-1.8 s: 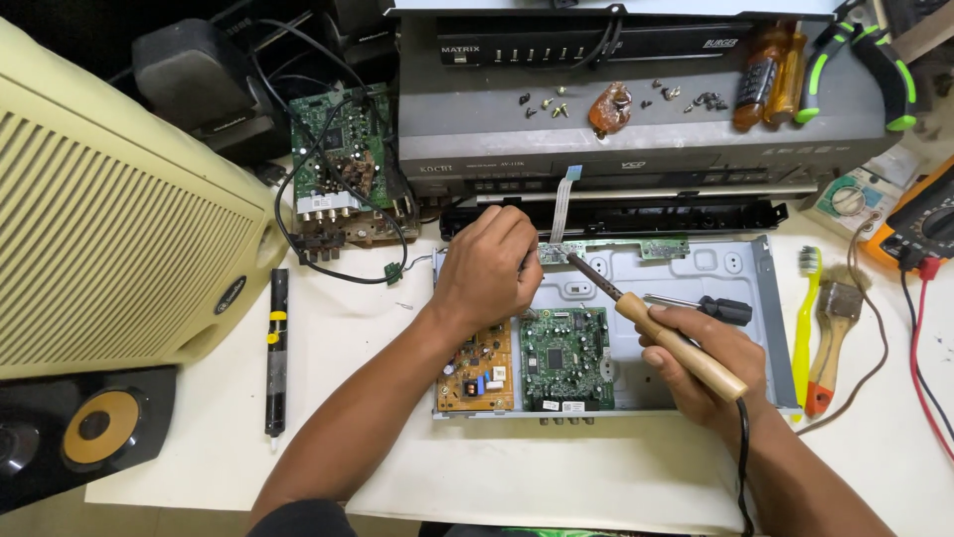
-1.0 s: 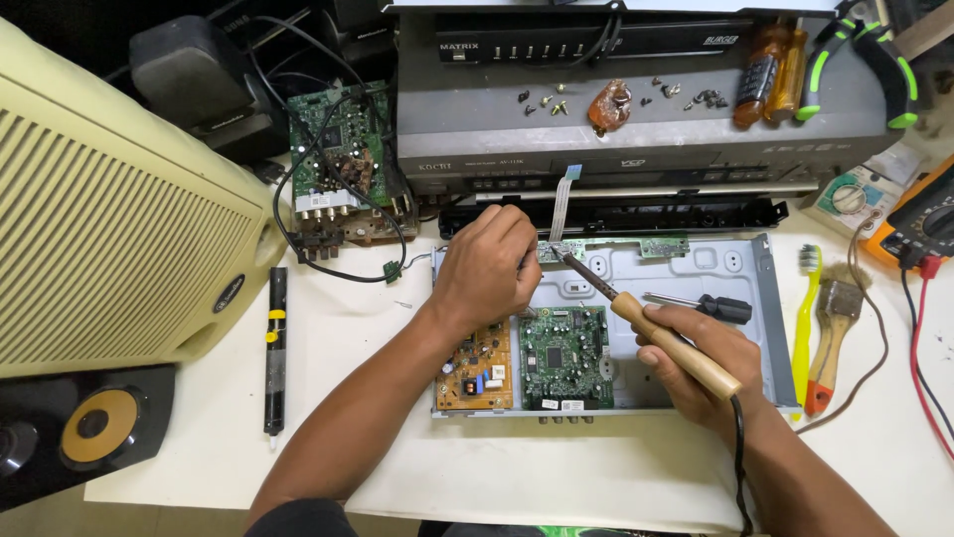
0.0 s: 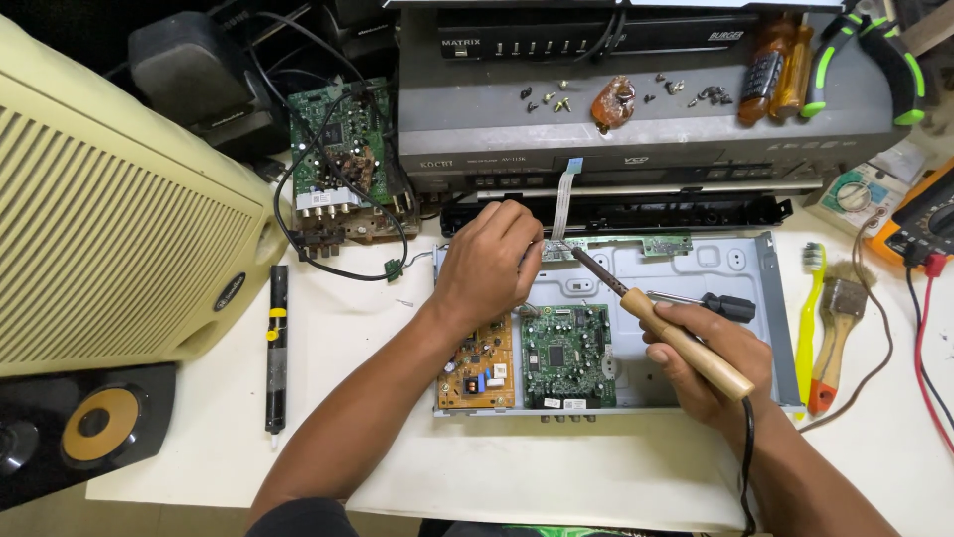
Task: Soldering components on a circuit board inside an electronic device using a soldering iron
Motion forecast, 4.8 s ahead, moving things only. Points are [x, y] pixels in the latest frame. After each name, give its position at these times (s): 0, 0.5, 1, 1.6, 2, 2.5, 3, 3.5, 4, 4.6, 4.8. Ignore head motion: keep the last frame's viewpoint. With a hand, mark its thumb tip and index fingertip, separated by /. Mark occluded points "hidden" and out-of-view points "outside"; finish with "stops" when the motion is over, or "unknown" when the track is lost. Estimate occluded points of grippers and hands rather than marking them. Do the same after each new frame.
soldering iron with wooden handle: [660, 325] [657, 326] [651, 324] [649, 324] [649, 324] [668, 322] [676, 323] [676, 321] [684, 321] [666, 326] [664, 325]
right hand: [647, 344]/[657, 306] [644, 345]/[654, 305] [637, 341]/[648, 300] [638, 343]/[647, 301] [637, 342]/[647, 301] [667, 336]/[677, 301] [672, 342]/[679, 307] [671, 339]/[681, 303] [680, 340]/[687, 307] [654, 342]/[663, 308] [658, 341]/[668, 307]

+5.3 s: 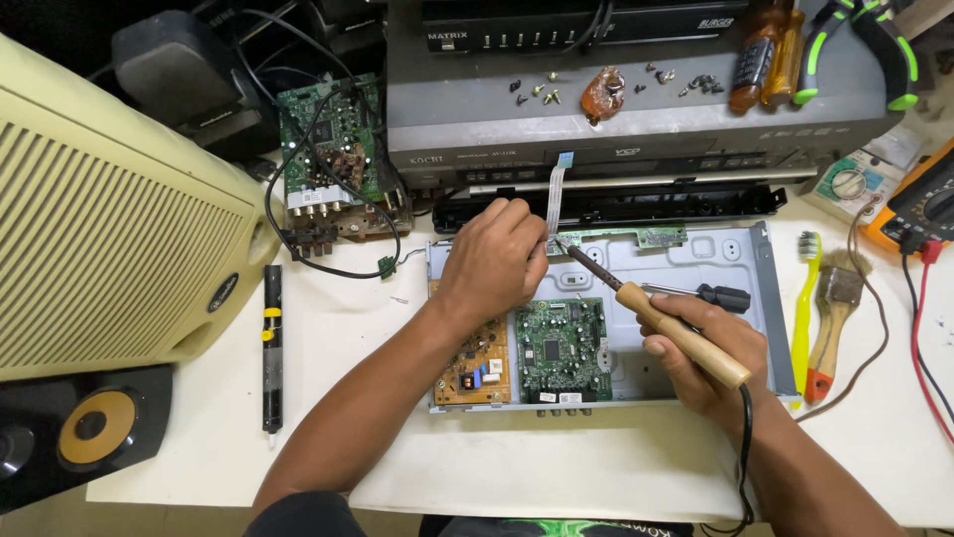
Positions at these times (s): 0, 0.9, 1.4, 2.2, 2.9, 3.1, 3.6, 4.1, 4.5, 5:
soldering iron with wooden handle: [656, 318] [668, 316] [668, 316] [661, 318] [658, 317] [657, 317] [654, 316] [654, 316] [671, 317] [687, 317]
right hand: [649, 333]/[659, 296] [660, 334]/[669, 297] [666, 334]/[676, 297] [649, 332]/[660, 295] [644, 331]/[652, 296] [644, 330]/[653, 294] [641, 331]/[651, 293] [640, 331]/[650, 292] [661, 331]/[672, 300] [686, 333]/[693, 301]

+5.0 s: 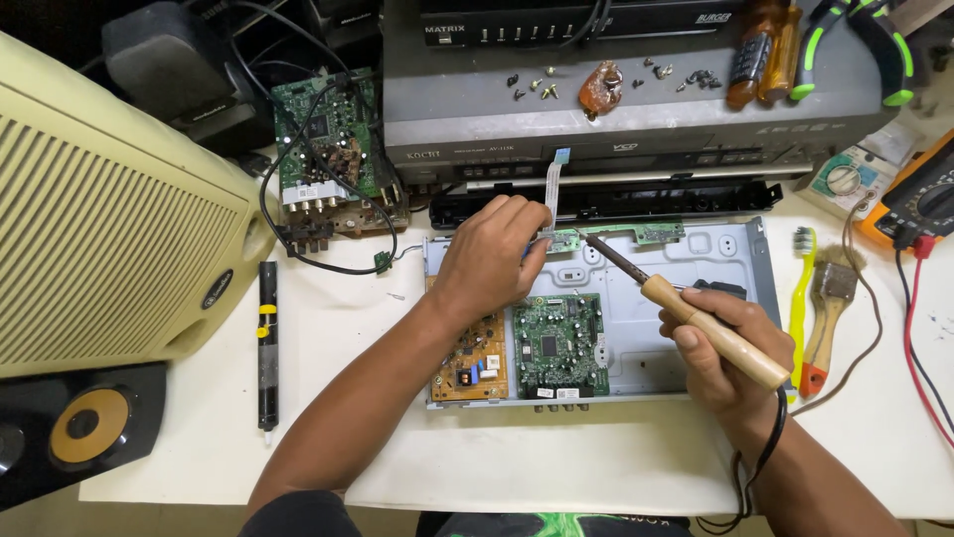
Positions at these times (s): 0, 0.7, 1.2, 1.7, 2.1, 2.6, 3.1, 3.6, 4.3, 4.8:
right hand: [684, 327]/[690, 296] [681, 323]/[689, 292] [681, 324]/[689, 293] [680, 325]/[688, 293] [679, 324]/[686, 294] [674, 325]/[682, 293] [672, 326]/[678, 293] [663, 324]/[672, 289] [654, 316]/[664, 289] [653, 320]/[664, 290]

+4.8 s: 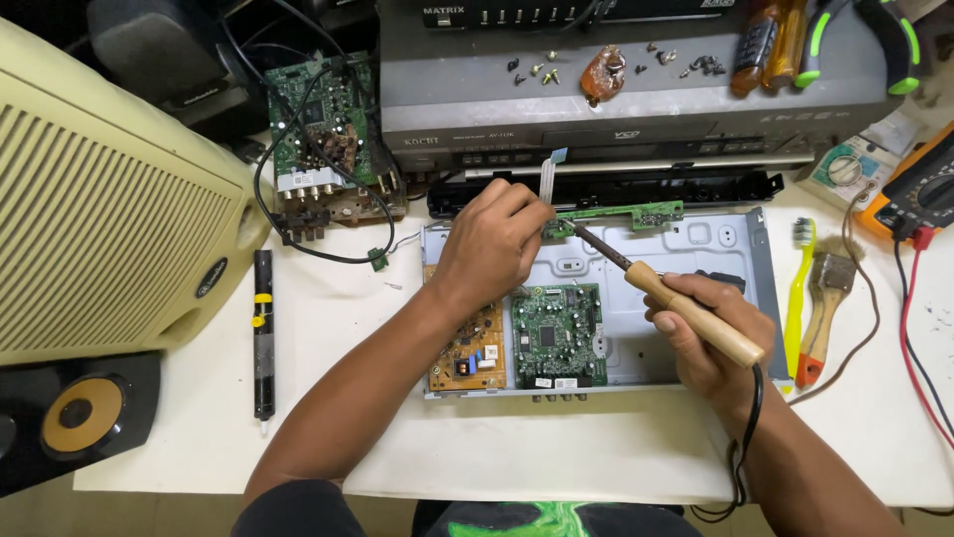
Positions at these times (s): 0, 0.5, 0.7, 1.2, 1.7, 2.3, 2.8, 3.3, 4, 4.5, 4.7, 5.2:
right hand: [652, 309]/[664, 279] [653, 309]/[663, 280] [654, 308]/[663, 279] [652, 308]/[662, 280] [650, 309]/[663, 279] [685, 314]/[695, 282] [680, 312]/[689, 282] [678, 313]/[687, 281] [666, 311]/[678, 285] [658, 306]/[668, 279] [651, 306]/[661, 278] [647, 309]/[660, 282]

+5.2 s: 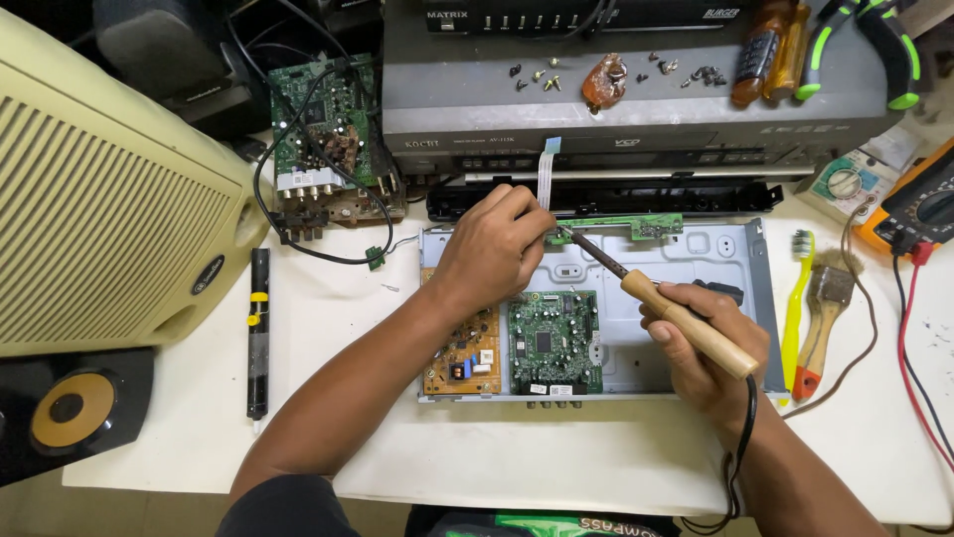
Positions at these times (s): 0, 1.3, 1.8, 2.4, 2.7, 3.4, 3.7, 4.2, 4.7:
soldering iron with wooden handle: [662, 304] [678, 306] [686, 308] [696, 309] [694, 308] [677, 307] [670, 304] stops
left hand: [538, 227]/[540, 236] [543, 248]/[541, 228] [559, 263]/[544, 240] [538, 239]/[539, 219] [541, 237]/[537, 217] [539, 227]/[537, 226] stops
right hand: [644, 319]/[657, 291] [669, 312]/[676, 288] [685, 322]/[693, 289] [696, 323]/[704, 290] [693, 320]/[700, 289] [672, 324]/[679, 291] [656, 315]/[668, 287] [645, 314]/[658, 285] [646, 314]/[659, 284]

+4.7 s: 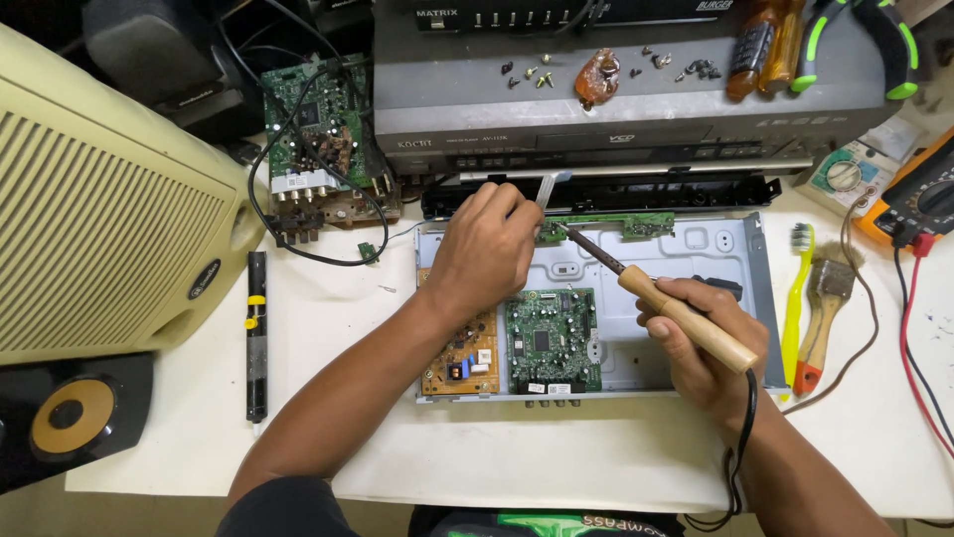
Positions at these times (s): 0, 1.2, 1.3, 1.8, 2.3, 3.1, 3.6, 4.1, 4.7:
right hand: [642, 311]/[655, 280] [642, 309]/[653, 280] [642, 310]/[654, 279] [665, 309]/[674, 283] [657, 310]/[666, 284] [647, 311]/[659, 284] [650, 310]/[662, 285] [645, 308]/[658, 281] [673, 315]/[682, 285]

